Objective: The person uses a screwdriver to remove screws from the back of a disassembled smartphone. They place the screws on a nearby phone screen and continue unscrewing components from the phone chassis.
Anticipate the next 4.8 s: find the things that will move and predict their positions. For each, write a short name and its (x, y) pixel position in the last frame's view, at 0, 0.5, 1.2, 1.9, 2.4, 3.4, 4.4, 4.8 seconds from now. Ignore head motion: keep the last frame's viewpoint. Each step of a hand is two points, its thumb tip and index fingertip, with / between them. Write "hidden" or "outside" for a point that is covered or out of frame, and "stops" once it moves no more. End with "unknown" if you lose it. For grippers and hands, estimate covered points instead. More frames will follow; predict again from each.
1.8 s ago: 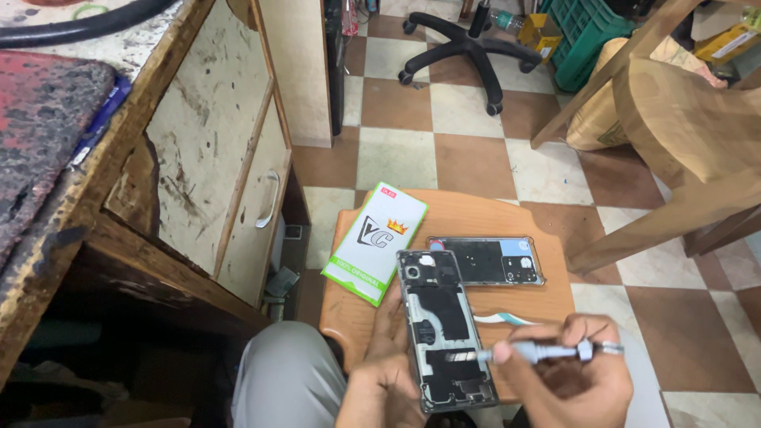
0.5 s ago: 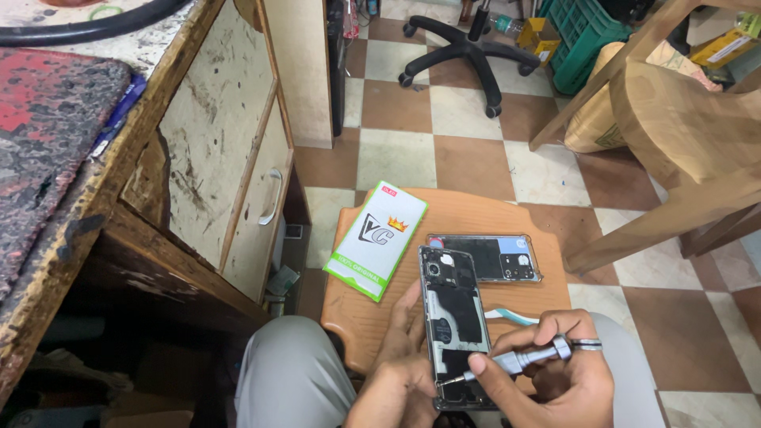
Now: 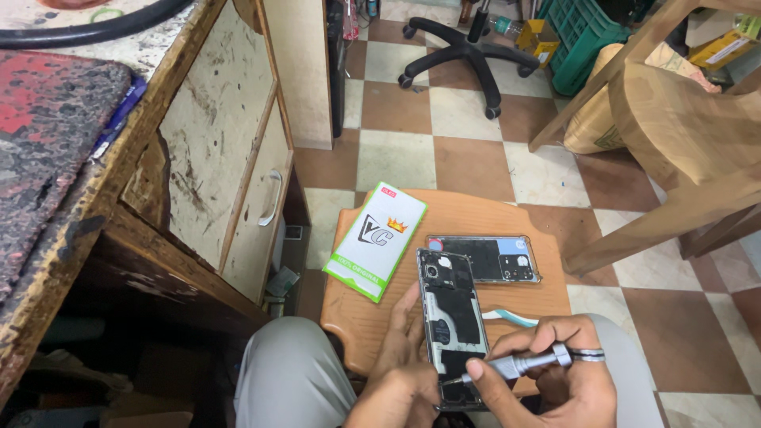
opened black smartphone chassis: (454, 328) (455, 329) (450, 329) (448, 328) (443, 326) (438, 332) (425, 336) (425, 333)
grey precision screwdriver: (526, 364) (525, 365) (501, 366) (502, 351) (501, 355) (495, 356) (487, 363) (478, 372)
left hand: (428, 385)/(424, 282) (431, 390)/(423, 284) (429, 373)/(420, 287) (419, 329)/(415, 287) (419, 341)/(412, 286) (419, 350)/(405, 301) (411, 339)/(394, 292) (399, 351)/(393, 290)
right hand: (479, 365)/(535, 342) (478, 366)/(532, 353) (466, 391)/(485, 347) (466, 356)/(485, 345) (474, 360)/(480, 331) (476, 367)/(479, 347) (449, 359)/(475, 354) (449, 363)/(479, 361)

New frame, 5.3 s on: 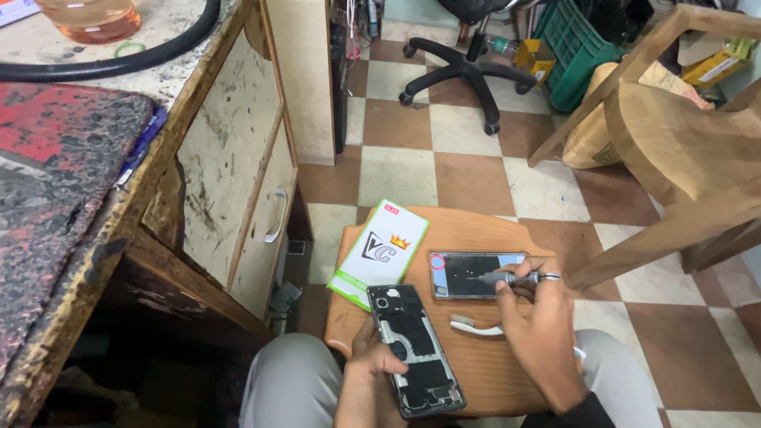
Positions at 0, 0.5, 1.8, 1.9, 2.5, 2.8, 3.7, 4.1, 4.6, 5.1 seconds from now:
opened black smartphone chassis: (414, 350) (417, 353) (428, 341) (429, 342) (431, 342) (434, 353) (455, 369) (454, 371) (452, 376) (448, 379)
grey precision screwdriver: (516, 277) (501, 272) (537, 391) (534, 390) (530, 390) (549, 381) (532, 351) (528, 352) (525, 363) (495, 353)
left hand: (396, 359)/(394, 312) (394, 356)/(388, 315) (426, 390)/(404, 305) (426, 394)/(405, 307) (428, 390)/(403, 301) (430, 369)/(403, 316) (434, 346)/(433, 325) (435, 344)/(436, 328) (440, 347)/(438, 326) (429, 341)/(429, 329)
right hand: (501, 278)/(520, 273) (491, 276)/(508, 270) (501, 390)/(555, 378) (498, 390)/(552, 378) (496, 380)/(547, 375) (515, 362)/(567, 366) (493, 328)/(549, 338) (489, 330)/(545, 338) (481, 346)/(536, 352) (461, 354)/(487, 339)

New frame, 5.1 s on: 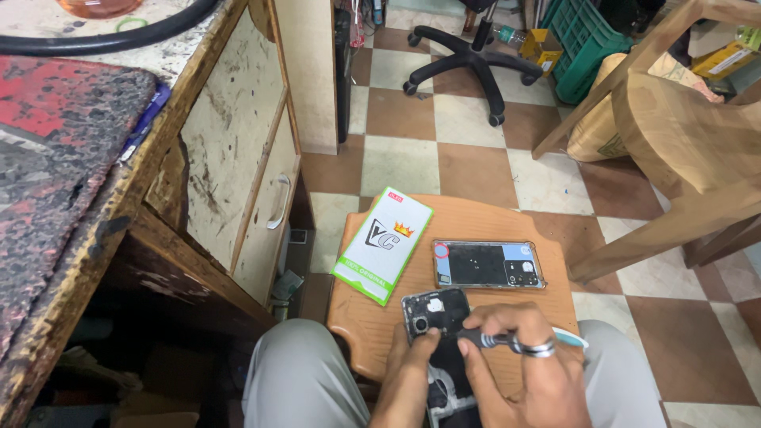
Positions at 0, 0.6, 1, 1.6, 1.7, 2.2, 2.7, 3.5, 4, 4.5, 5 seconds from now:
grey precision screwdriver: (499, 340) (493, 339) (490, 334) (505, 346) (505, 345) (512, 345) (509, 347) (544, 290) (526, 260) (550, 309) (563, 351)
left hand: (431, 330)/(431, 318) (443, 336)/(437, 319) (441, 338)/(436, 319) (445, 357)/(436, 322) (443, 357)/(416, 314) (450, 367)/(419, 321) (442, 375)/(433, 331) (437, 366)/(421, 338) (443, 360)/(428, 328) (443, 341)/(429, 326) (445, 346)/(425, 319)
right hand: (465, 341)/(492, 326) (466, 340)/(474, 313) (477, 349)/(478, 319) (471, 336)/(489, 321) (483, 361)/(492, 317) (496, 359)/(497, 311) (489, 355)/(492, 320) (521, 283)/(534, 285) (510, 253)/(522, 252) (553, 292)/(571, 303) (535, 322)/(583, 345)

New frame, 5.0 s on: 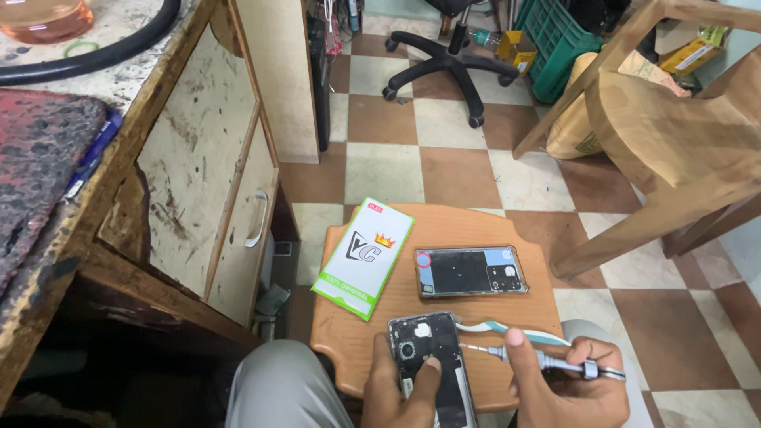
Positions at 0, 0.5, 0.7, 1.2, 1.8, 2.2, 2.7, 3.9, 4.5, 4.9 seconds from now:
grey precision screwdriver: (547, 360) (543, 356) (538, 352) (533, 350) (533, 351) (536, 370) (539, 372) (539, 353) (550, 353) (534, 349)
left hand: (431, 360)/(409, 332) (440, 365)/(431, 329) (443, 366)/(434, 332) (445, 363)/(431, 333) (443, 358)/(436, 331) (441, 339)/(434, 326) (439, 337)/(420, 329) (446, 354)/(439, 353) (436, 362)/(437, 356) (443, 367)/(444, 368)
right hand: (518, 331)/(566, 353) (519, 323)/(565, 351) (516, 322)/(559, 346) (513, 322)/(554, 341) (511, 323)/(555, 343) (497, 341)/(555, 362) (501, 348)/(559, 361) (500, 350)/(549, 336) (521, 327)/(572, 337) (514, 315)/(555, 342)

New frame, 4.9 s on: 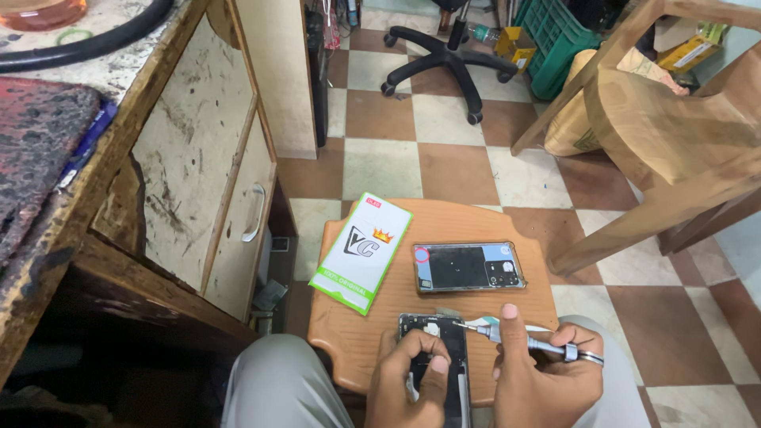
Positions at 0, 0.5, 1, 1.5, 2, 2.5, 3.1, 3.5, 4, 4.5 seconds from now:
grey precision screwdriver: (531, 342) (528, 341) (525, 341) (519, 331) (487, 310) (498, 305) (497, 303) (495, 308) (506, 310) (530, 338)
right hand: (512, 308)/(552, 335) (510, 310)/(549, 334) (509, 310)/(547, 334) (481, 317)/(517, 325) (461, 328)/(476, 293) (469, 318)/(481, 283) (473, 313)/(487, 296) (468, 320)/(486, 303) (463, 307)/(494, 313) (511, 334)/(539, 337)

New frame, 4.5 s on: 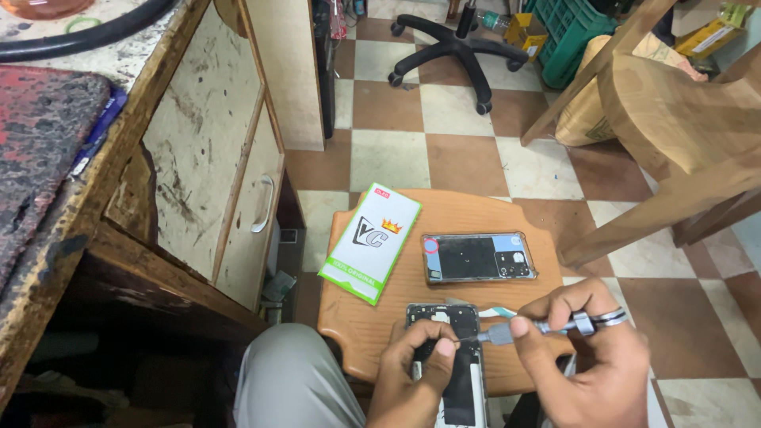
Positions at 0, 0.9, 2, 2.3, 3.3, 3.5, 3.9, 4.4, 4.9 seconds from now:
opened black smartphone chassis: (447, 377) (436, 373) (425, 372) (422, 372) (413, 368) (412, 369) (411, 366) (412, 368) (405, 354)
grey precision screwdriver: (542, 328) (560, 338) hidden hidden outside outside (503, 425) (552, 388) (522, 304)
left hand: (451, 343)/(453, 347) (433, 324)/(446, 319) (415, 363)/(431, 311) (411, 364)/(425, 308) (402, 360)/(409, 302) (401, 358)/(410, 304) (400, 359)/(407, 301) (395, 355)/(397, 301) (392, 355)/(396, 309)
right hand: (523, 324)/(552, 327) (529, 335)/(565, 334) outside outside outside/(484, 414) (489, 406)/(461, 381) (472, 424)/(477, 385) (532, 385)/(570, 365) (529, 298)/(522, 294)

